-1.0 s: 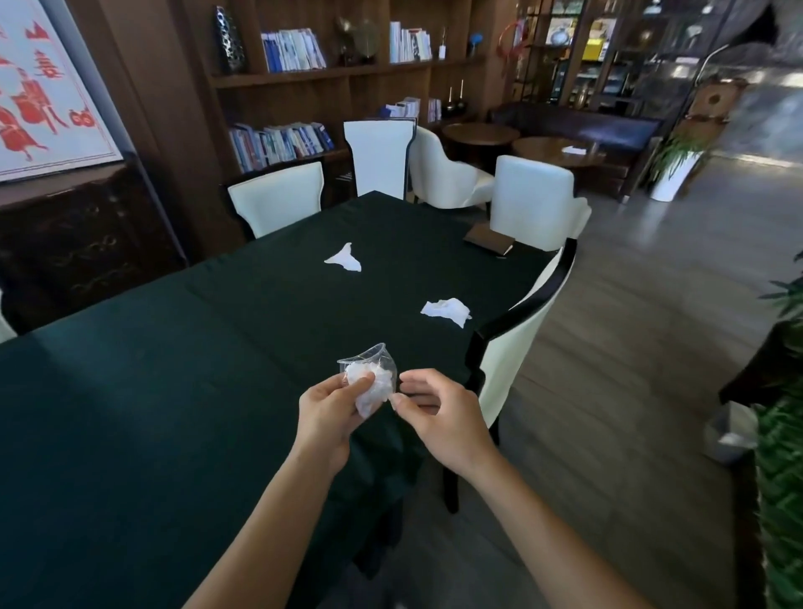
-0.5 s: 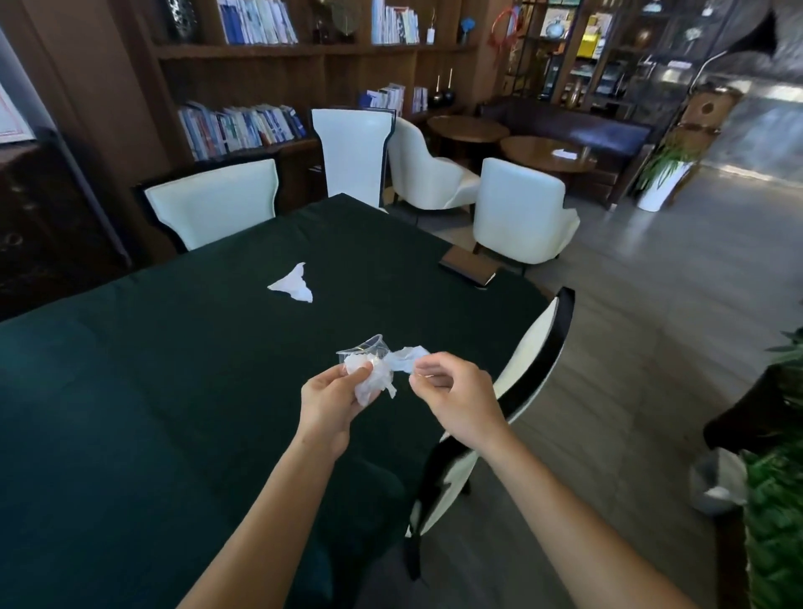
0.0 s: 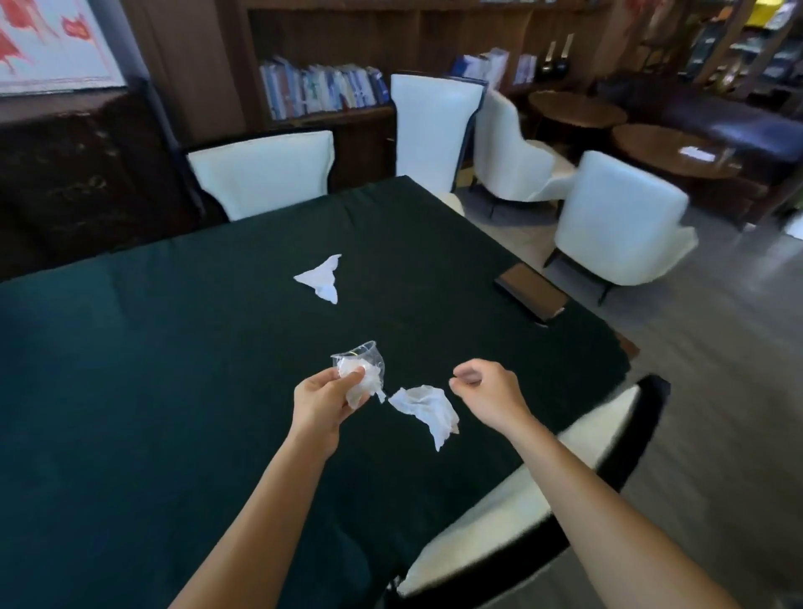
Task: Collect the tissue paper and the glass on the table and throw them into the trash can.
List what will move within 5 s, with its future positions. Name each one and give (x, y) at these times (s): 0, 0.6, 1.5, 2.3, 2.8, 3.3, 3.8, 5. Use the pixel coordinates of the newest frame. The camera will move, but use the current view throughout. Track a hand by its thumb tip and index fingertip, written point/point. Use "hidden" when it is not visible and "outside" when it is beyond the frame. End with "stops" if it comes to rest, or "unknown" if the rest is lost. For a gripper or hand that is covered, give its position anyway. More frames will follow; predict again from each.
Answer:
clear glass stuffed with tissue: (360, 372) (358, 399) (334, 353) (263, 312) (254, 308) (286, 316) (259, 431) hidden
crumpled white tissue: (429, 411) (424, 413) (348, 377) (274, 323) (268, 321) hidden hidden hidden
triangular white tissue: (321, 278) (321, 278) (321, 278) (317, 274) (304, 283) (312, 326) (293, 437) hidden
left hand: (361, 374)/(363, 377) (361, 399)/(361, 403) (344, 358)/(350, 359) (267, 320)/(269, 317) (260, 317)/(261, 315) (302, 323)/(303, 321) (289, 427)/(290, 432) unknown
right hand: (455, 381)/(454, 374) (426, 406)/(427, 393) (346, 356)/(342, 356) (307, 293)/(318, 293) (314, 279)/(305, 286) (319, 305)/(308, 303) (293, 420)/(284, 416) unknown

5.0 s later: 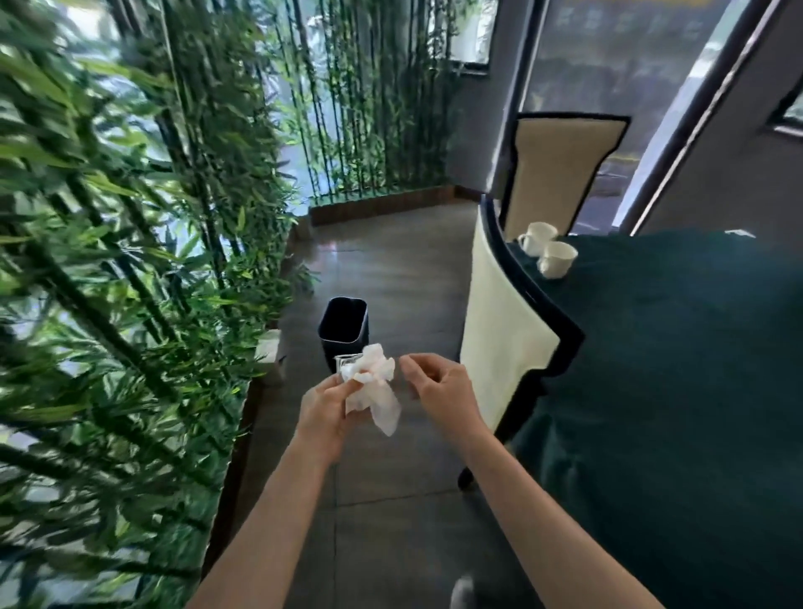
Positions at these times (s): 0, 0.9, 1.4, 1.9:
clear glass stuffed with tissue: (353, 370) (331, 263) (316, 253) (335, 310)
triangular white tissue: (378, 389) (356, 239) (326, 229) (341, 295)
left hand: (365, 381)/(371, 373) (348, 272)/(342, 262) (321, 263)/(321, 256) (339, 315)/(339, 313)
right hand: (403, 362)/(398, 363) (380, 255)/(377, 257) (357, 251)/(354, 250) (357, 303)/(354, 303)

